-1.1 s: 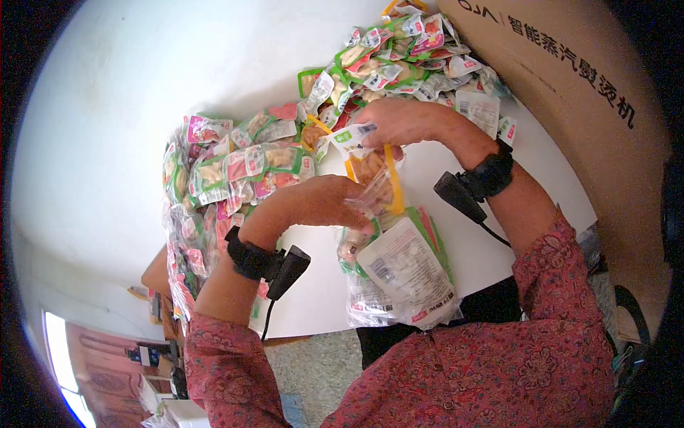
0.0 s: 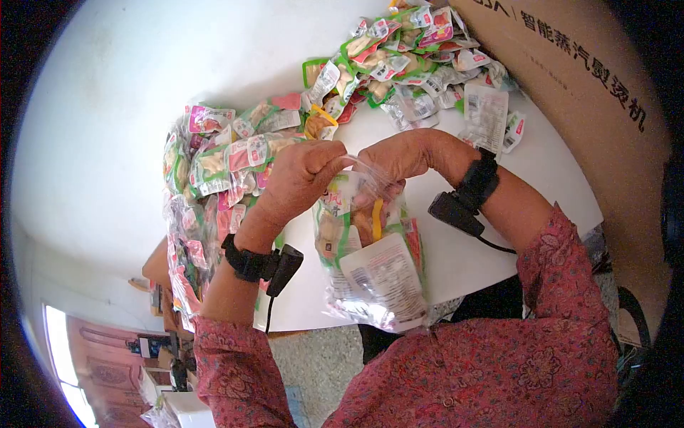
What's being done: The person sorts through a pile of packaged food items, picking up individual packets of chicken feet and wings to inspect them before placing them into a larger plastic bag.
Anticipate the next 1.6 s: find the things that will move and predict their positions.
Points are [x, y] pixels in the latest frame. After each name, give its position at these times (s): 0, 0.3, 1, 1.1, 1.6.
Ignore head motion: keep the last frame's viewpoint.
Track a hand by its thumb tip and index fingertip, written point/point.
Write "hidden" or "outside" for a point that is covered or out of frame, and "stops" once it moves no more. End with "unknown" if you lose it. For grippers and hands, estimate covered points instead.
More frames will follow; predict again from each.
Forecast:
clear plastic bag of snack packets: [370, 255] [362, 253] [358, 258] [356, 259] [347, 257]
yellow-edged chicken snack packet: [367, 217] [360, 210] [351, 215] [349, 216] [340, 210]
left hand: [349, 159]/[335, 163] [333, 173]/[329, 174] [322, 153]/[319, 153] [323, 151]/[320, 152] [321, 172]/[325, 176]
right hand: [368, 208]/[374, 204] [353, 162]/[361, 164] [337, 213]/[341, 211] [337, 219]/[338, 216] [340, 200]/[339, 195]

